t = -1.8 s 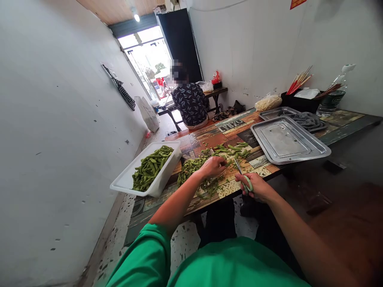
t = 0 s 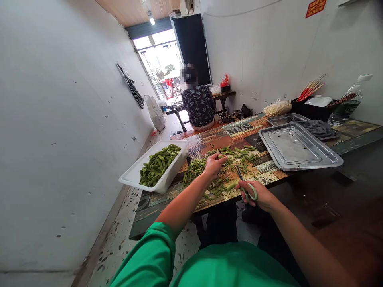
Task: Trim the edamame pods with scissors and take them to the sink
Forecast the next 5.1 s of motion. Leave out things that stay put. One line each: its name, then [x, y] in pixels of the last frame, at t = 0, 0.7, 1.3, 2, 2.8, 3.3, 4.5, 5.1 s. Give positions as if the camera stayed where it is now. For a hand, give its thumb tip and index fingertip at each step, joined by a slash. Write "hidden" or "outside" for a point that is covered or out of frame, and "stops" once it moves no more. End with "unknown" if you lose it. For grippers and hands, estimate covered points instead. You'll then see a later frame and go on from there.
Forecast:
green-handled scissors: [244, 183] [240, 176] [242, 177] [251, 173] [257, 172] [252, 173] [239, 180] [236, 177]
green edamame pod: [221, 157] [231, 165] [231, 171] hidden hidden hidden hidden hidden
green edamame pod: hidden hidden hidden hidden hidden [238, 145] [222, 163] [226, 163]
left hand: [228, 157]/[224, 157] [235, 164]/[227, 164] [230, 169]/[229, 168] [226, 157]/[226, 162] [225, 146]/[229, 147] [234, 149]/[237, 151] [224, 160]/[220, 159] [225, 161]/[219, 161]
right hand: [236, 179]/[237, 188] [231, 171]/[235, 180] [231, 170]/[237, 179] [241, 167]/[244, 174] [250, 165]/[248, 174] [244, 165]/[245, 174] [228, 176]/[234, 182] [225, 172]/[230, 181]

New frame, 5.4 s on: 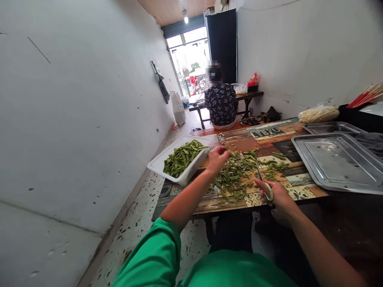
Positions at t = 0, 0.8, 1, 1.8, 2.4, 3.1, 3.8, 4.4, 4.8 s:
green-handled scissors: [263, 184] [280, 182] [279, 182] [270, 186] [268, 188] [277, 189] [269, 181] [267, 185] [268, 185]
green edamame pod: hidden hidden [255, 152] [254, 168] [260, 172] hidden hidden hidden hidden
green edamame pod: hidden hidden hidden hidden hidden [255, 150] [259, 161] [258, 163] [259, 166]
left hand: [230, 152]/[229, 151] [250, 153]/[253, 153] [254, 156]/[254, 156] [258, 170]/[252, 167] [261, 170]/[255, 169] [252, 150]/[248, 151] [260, 163]/[255, 165] [262, 164]/[252, 165] [258, 163]/[251, 164]
right hand: [253, 180]/[256, 187] [272, 174]/[269, 183] [269, 173]/[266, 183] [258, 179]/[261, 189] [256, 178]/[258, 188] [267, 178]/[265, 188] [258, 173]/[260, 183] [257, 176]/[258, 187] [259, 175]/[258, 185]

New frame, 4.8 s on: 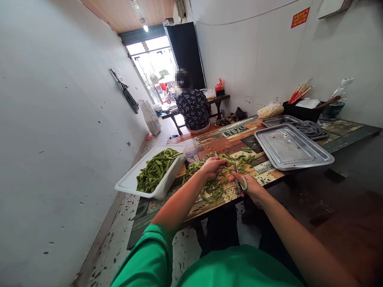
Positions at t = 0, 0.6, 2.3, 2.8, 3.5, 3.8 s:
green-handled scissors: [239, 178] [230, 179] [265, 173] [261, 172] [252, 175] [248, 176]
green edamame pod: [229, 162] [219, 167] hidden hidden hidden hidden
green edamame pod: hidden hidden hidden hidden [238, 153] [237, 162]
left hand: [228, 159]/[223, 161] [221, 162]/[216, 166] [247, 154]/[251, 150] [234, 154]/[237, 156] [236, 156]/[239, 157] [239, 165]/[239, 166]
right hand: [230, 170]/[231, 180] [220, 175]/[224, 183] [257, 168]/[253, 175] [252, 167]/[251, 174] [241, 170]/[246, 177] [236, 173]/[242, 180]

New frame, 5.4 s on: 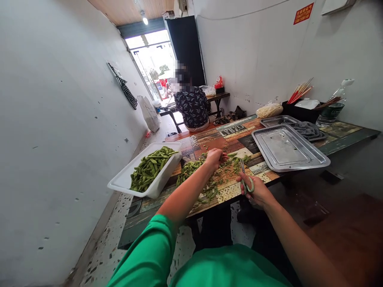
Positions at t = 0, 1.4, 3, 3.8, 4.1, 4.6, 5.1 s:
green-handled scissors: [245, 178] hidden [262, 177] [239, 182] [238, 181] [237, 177] [238, 177]
green edamame pod: [225, 155] [232, 166] hidden hidden hidden hidden hidden
green edamame pod: hidden hidden hidden [229, 165] [226, 161] [229, 166] [150, 141]
left hand: [228, 152]/[225, 153] [236, 168]/[230, 170] unknown

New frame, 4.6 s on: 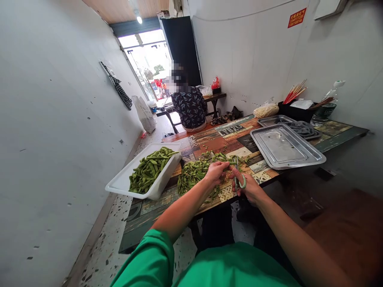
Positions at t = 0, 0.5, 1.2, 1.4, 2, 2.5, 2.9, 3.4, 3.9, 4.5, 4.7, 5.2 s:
green-handled scissors: [239, 175] [240, 175] [258, 173] [250, 174] [236, 181] [233, 182] [241, 177] [248, 179] [243, 184] [242, 177] [240, 180] [237, 178]
green edamame pod: [230, 165] [149, 141] hidden hidden hidden hidden hidden hidden hidden hidden hidden hidden
green edamame pod: hidden hidden hidden [234, 155] [226, 169] [226, 169] [222, 159] hidden hidden hidden hidden hidden
left hand: [232, 161]/[226, 166] [158, 146]/[156, 145] [236, 159]/[239, 160] [233, 158]/[232, 155] [227, 169]/[223, 169] [227, 164]/[222, 167] [223, 159]/[219, 159] [233, 165]/[232, 164] [230, 168]/[228, 168] [229, 164]/[224, 165] [229, 162]/[223, 165] [233, 166]/[226, 167]
right hand: [230, 168]/[232, 178] [233, 170]/[234, 178] [252, 166]/[248, 174] [241, 168]/[244, 176] [224, 175]/[233, 184] [222, 177]/[227, 185] [232, 169]/[235, 180] [239, 172]/[241, 181] [229, 181]/[241, 187] [231, 174]/[235, 181] [230, 174]/[233, 183] [227, 174]/[231, 181]

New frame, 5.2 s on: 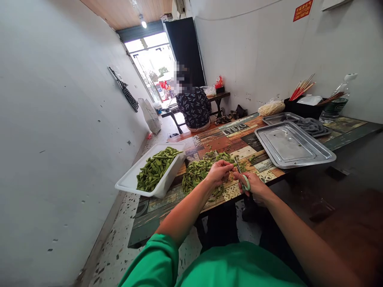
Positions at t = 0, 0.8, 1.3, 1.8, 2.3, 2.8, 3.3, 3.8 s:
green-handled scissors: [242, 177] [247, 174] [249, 173] [237, 180] [235, 180] [238, 179] [258, 174] [246, 180]
green edamame pod: hidden hidden [228, 152] [227, 166] [225, 160] [228, 166] hidden hidden
left hand: [237, 165]/[230, 166] [213, 155]/[219, 156] [229, 154]/[231, 153] [229, 167]/[227, 167] [224, 158]/[219, 159] [226, 161]/[220, 162] [235, 159]/[233, 158] [235, 161]/[230, 160]
right hand: [231, 173]/[235, 180] [240, 168]/[242, 176] [241, 169]/[241, 177] [225, 177]/[232, 184] [225, 174]/[228, 182] [228, 174]/[232, 183] [252, 167]/[251, 177] [231, 177]/[240, 181]

